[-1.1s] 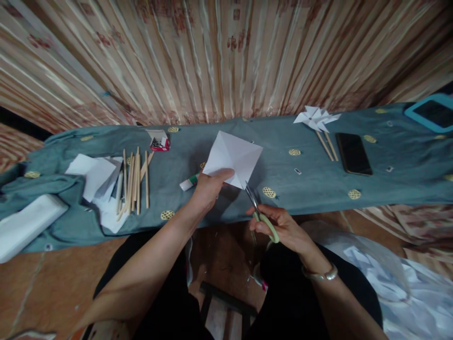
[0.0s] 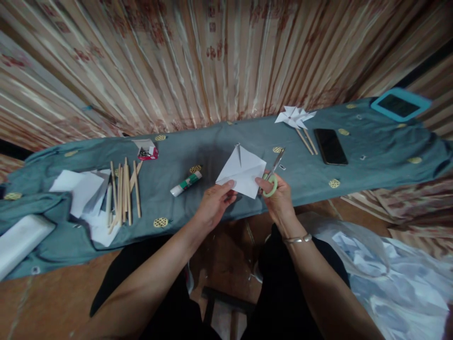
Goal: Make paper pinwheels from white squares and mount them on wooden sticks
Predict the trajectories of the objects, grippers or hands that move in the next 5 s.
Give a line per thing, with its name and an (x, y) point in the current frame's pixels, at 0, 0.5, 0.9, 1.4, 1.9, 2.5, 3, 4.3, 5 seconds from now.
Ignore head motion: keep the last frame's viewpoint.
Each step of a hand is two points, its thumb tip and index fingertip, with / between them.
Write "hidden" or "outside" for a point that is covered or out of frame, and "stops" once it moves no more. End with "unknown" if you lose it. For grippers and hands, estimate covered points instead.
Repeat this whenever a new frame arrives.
white paper square: (242, 171) (218, 159) (218, 155) (221, 157) (223, 158) (222, 159) (222, 160) (225, 163) (225, 165)
green-handled scissors: (272, 175) (252, 188) (237, 202) stops
left hand: (237, 181)/(234, 185) (212, 162)/(212, 163) (212, 159)/(211, 161) (217, 160)/(216, 163) (217, 162)/(217, 165) (215, 162)/(215, 166) (216, 163)/(216, 166) (220, 166)/(219, 170) (220, 167)/(219, 171)
right hand: (254, 179)/(260, 175) (246, 193)/(240, 189) (233, 214)/(227, 209) (232, 214)/(228, 209) (231, 213)/(226, 209) (229, 216)/(227, 208) (228, 217)/(228, 208) (228, 213)/(228, 207) (228, 212)/(229, 207)

